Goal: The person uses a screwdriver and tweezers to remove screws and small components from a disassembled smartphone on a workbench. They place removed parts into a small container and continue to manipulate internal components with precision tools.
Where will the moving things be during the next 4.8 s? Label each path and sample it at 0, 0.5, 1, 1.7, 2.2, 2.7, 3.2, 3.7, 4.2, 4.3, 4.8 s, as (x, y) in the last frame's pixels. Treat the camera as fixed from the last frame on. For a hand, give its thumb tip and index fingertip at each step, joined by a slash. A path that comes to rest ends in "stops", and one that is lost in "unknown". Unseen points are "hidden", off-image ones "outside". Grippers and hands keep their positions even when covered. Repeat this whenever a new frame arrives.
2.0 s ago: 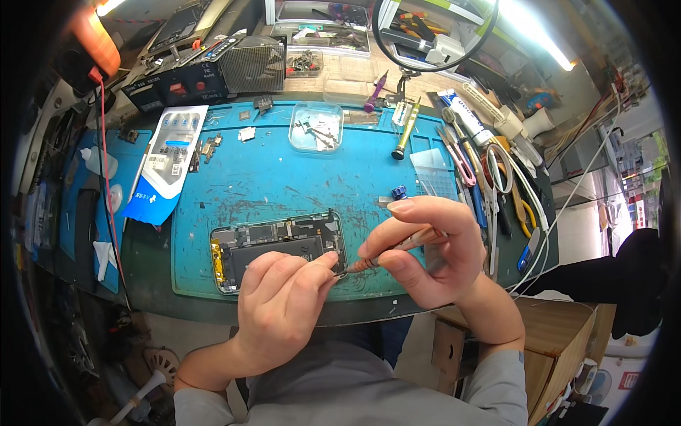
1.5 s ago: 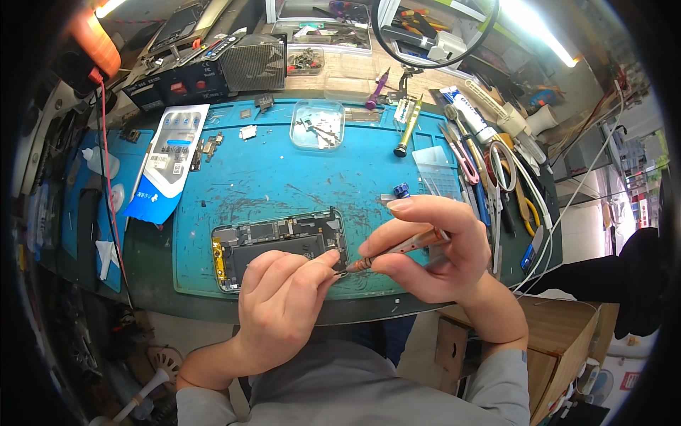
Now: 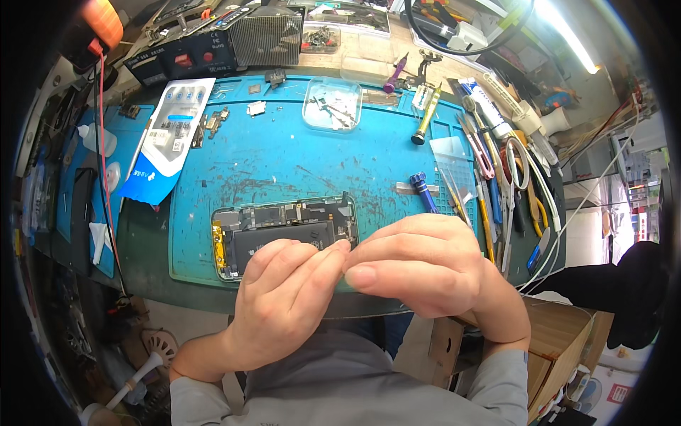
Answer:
silver precision screwdriver with orange cap: hidden hidden hidden hidden (399, 228) (363, 116) (354, 122) (348, 127) stops
left hand: (326, 273)/(341, 244) (323, 272)/(334, 255) (324, 270)/(337, 252) (326, 269)/(340, 246) (327, 273)/(338, 247) (242, 168)/(239, 158) (277, 156)/(272, 141) (275, 159)/(269, 151) (277, 155)/(275, 147) stops
right hand: (358, 288)/(343, 262) (367, 288)/(336, 254) (349, 291)/(326, 250) (351, 287)/(328, 230) (405, 233)/(407, 145) (370, 115)/(375, 103) (365, 122)/(371, 106) (359, 132)/(364, 114) (367, 129)/(373, 111) (366, 130)/(371, 111) (362, 135)/(366, 105)

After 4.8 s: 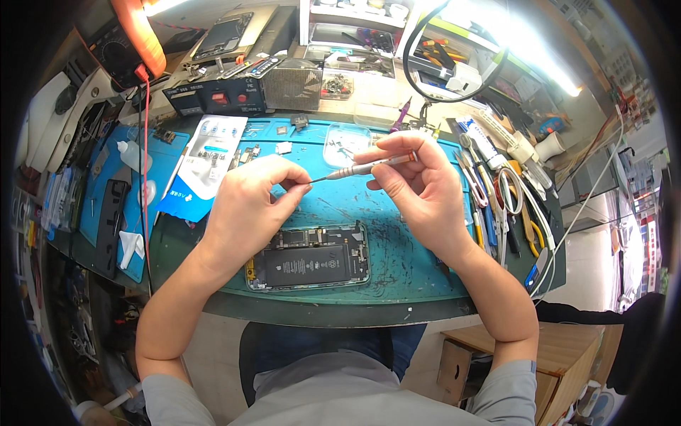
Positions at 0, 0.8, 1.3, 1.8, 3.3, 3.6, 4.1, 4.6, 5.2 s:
silver precision screwdriver with orange cap: (364, 168) (414, 188) (429, 231) (444, 225) hidden hidden hidden (473, 237) (473, 237)
metal tweezers: (452, 222) (452, 222) (452, 222) (452, 222) (452, 222) (455, 222) (472, 226) (456, 296) (420, 288)
left hand: (302, 189)/(303, 182) (318, 222)/(324, 205) (346, 309)/(350, 276) (351, 321)/(355, 277) (306, 209)/(311, 202) (302, 211)/(311, 200) (330, 285)/(365, 256) (334, 295)/(370, 255) (339, 296)/(373, 259)
right hand: (373, 173)/(375, 148) (408, 189)/(422, 133) (427, 232)/(429, 183) (440, 235)/(451, 163) (453, 228)/(456, 199) (455, 239)/(463, 227) (472, 238)/(477, 214) (444, 303)/(438, 278) (398, 306)/(391, 285)

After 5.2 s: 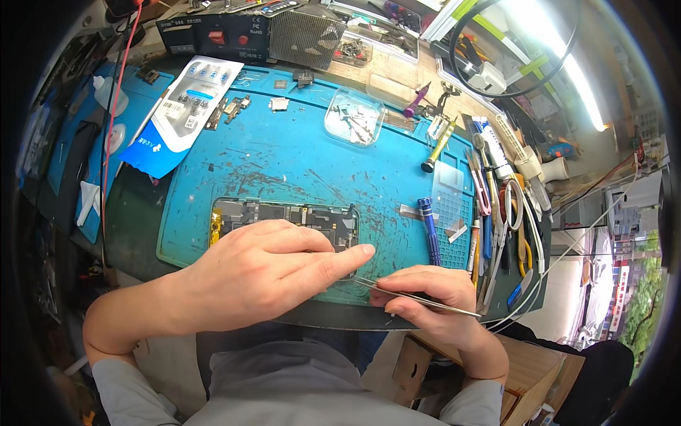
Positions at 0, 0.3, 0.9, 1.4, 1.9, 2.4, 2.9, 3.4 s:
left hand: (315, 288)/(364, 254) (316, 284)/(368, 250) (316, 290)/(365, 254) (317, 284)/(362, 257) (320, 288)/(363, 266) (319, 288)/(364, 261) (319, 288)/(366, 265) (322, 312)/(336, 262)

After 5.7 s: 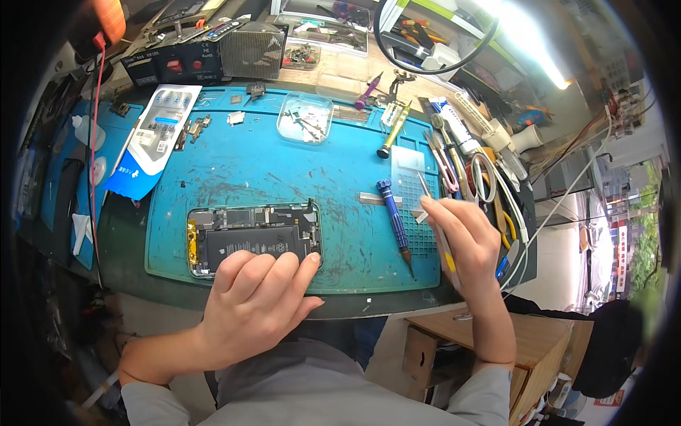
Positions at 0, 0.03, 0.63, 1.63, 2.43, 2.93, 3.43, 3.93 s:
silver precision screwdriver with orange cap: hidden hidden (444, 237) (321, 151) (394, 283) (389, 282) stops
left hand: (310, 302)/(309, 263) (312, 303)/(309, 262) (289, 292)/(308, 256) (302, 277)/(306, 272) (304, 281)/(299, 272) (300, 275)/(297, 269) stops
right hand: (430, 226)/(424, 200) (435, 224)/(424, 198) (438, 223)/(451, 229) (341, 149)/(345, 111) (380, 272)/(411, 227) (376, 270)/(401, 233) (371, 272)/(395, 240) (368, 273)/(392, 243)

